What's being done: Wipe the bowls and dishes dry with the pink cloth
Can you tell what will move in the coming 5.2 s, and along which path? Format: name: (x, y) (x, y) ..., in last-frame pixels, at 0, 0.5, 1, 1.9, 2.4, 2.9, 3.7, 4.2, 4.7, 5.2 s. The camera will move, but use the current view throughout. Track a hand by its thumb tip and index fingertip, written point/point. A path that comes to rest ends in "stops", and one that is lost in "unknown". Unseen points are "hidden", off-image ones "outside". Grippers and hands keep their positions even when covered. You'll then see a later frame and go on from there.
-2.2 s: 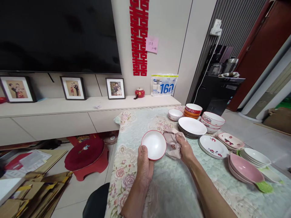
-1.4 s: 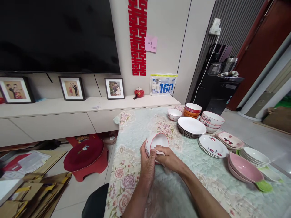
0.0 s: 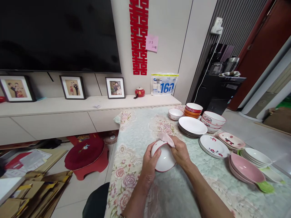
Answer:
white bowl with red rim: (164, 157) (157, 146) (160, 153) (157, 148) (156, 145) (159, 143) (155, 143) stops
pink cloth: (166, 139) (170, 164) (171, 140) (172, 163) (173, 143) (160, 153) (155, 158) (155, 155) stops
left hand: (160, 149)/(158, 142) (150, 144)/(149, 139) (152, 145)/(151, 140) (148, 144)/(149, 140) (147, 144)/(148, 140) (156, 148)/(151, 141) (151, 144)/(147, 140) (150, 144)/(146, 139) stops
right hand: (169, 144)/(165, 137) (162, 147)/(159, 145) (165, 144)/(162, 140) (161, 147)/(159, 148) (171, 137)/(168, 138) (158, 153)/(155, 152) (157, 158)/(152, 158) (159, 156)/(155, 159) (160, 155)/(155, 157) (160, 158)/(152, 157)

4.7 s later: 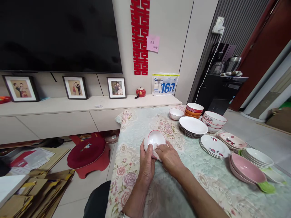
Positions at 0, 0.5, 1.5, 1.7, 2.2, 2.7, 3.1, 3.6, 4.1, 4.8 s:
white bowl with red rim: (155, 142) (155, 142) (155, 143) (155, 142) (155, 142) (155, 142) (154, 143) (158, 147) (165, 149) (161, 139)
pink cloth: (156, 154) (156, 156) (156, 157) (156, 157) (157, 155) (157, 155) (154, 158) (170, 163) (177, 163) (157, 157)
left hand: (150, 144)/(146, 138) (149, 144)/(146, 138) (150, 144)/(146, 138) (151, 144)/(146, 138) (150, 144)/(146, 138) (150, 144)/(146, 138) (150, 144)/(147, 139) (146, 143)/(152, 139) (158, 148)/(160, 144) (162, 152)/(161, 146)
right hand: (161, 154)/(155, 156) (161, 157)/(153, 156) (157, 160)/(152, 158) (160, 158)/(155, 158) (161, 158)/(154, 157) (161, 157)/(154, 156) (158, 161)/(151, 159) (165, 149)/(162, 143) (172, 134)/(170, 137) (159, 150)/(153, 145)

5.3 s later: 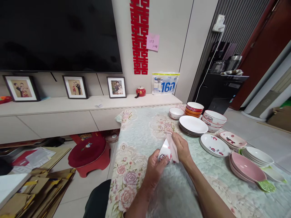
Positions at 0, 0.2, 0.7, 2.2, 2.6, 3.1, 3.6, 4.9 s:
white bowl with red rim: (165, 152) (158, 155) (167, 150) (170, 150) (166, 155) (165, 156) (170, 151) (171, 154)
pink cloth: (173, 148) (173, 144) (173, 135) (182, 145) (175, 149) (172, 151) (184, 149) (185, 150)
left hand: (170, 156)/(169, 157) (170, 157)/(166, 155) (159, 149)/(163, 149) (164, 154)/(164, 148) (168, 158)/(162, 157) (170, 160)/(163, 160) (166, 156)/(166, 149) (165, 156)/(165, 152)
right hand: (171, 136)/(167, 136) (160, 148)/(156, 140) (174, 133)/(166, 138) (176, 133)/(172, 137) (172, 138)/(168, 138) (170, 138)/(166, 136) (177, 133)/(174, 137) (177, 134)/(175, 138)

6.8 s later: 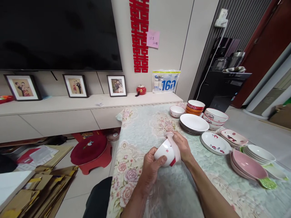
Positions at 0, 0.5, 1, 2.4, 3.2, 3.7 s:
white bowl with red rim: (165, 153) (169, 149) (165, 149) (162, 149) (161, 145) (157, 144)
pink cloth: (175, 147) (183, 148) (178, 150) (172, 149) (173, 152) (170, 155)
left hand: (166, 156)/(161, 156) (164, 152)/(162, 147) (167, 154)/(156, 138) (169, 158)/(155, 138) (162, 148)/(153, 142) (150, 142)/(157, 139)
right hand: (173, 135)/(167, 133) (178, 132)/(176, 137) (176, 134)/(177, 142) (173, 137)/(169, 135) (175, 133)/(172, 142) (165, 144)/(162, 138)

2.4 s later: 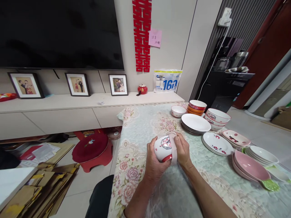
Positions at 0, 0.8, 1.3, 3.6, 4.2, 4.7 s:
white bowl with red rim: (164, 148) (162, 144) (158, 143) (156, 140) stops
pink cloth: (174, 149) (175, 152) (172, 154) (157, 156) stops
left hand: (170, 157)/(157, 137) (164, 148)/(154, 141) (152, 142)/(158, 139) (155, 143)/(147, 137) stops
right hand: (174, 137)/(171, 135) (177, 133)/(174, 141) (167, 144)/(164, 137) (160, 156)/(153, 155) (161, 155)/(155, 155) (162, 155)/(155, 154)

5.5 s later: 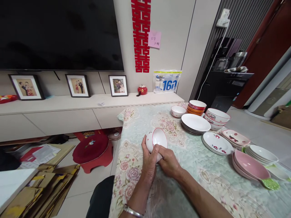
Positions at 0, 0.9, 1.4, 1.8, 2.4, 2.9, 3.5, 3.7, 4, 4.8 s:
pink cloth: (159, 157) (165, 160) (164, 159) (158, 151) (154, 155) (156, 155) (155, 154) (156, 154) (157, 156) (163, 165)
left hand: (155, 143)/(145, 136) (153, 141)/(147, 137) (154, 141)/(148, 138) (153, 140)/(146, 136) (149, 140)/(143, 136) (152, 142)/(146, 137) (151, 141)/(146, 136) (151, 140)/(146, 136) (152, 141)/(147, 136) (154, 143)/(150, 137)
right hand: (157, 155)/(152, 155) (189, 143)/(183, 157) unknown

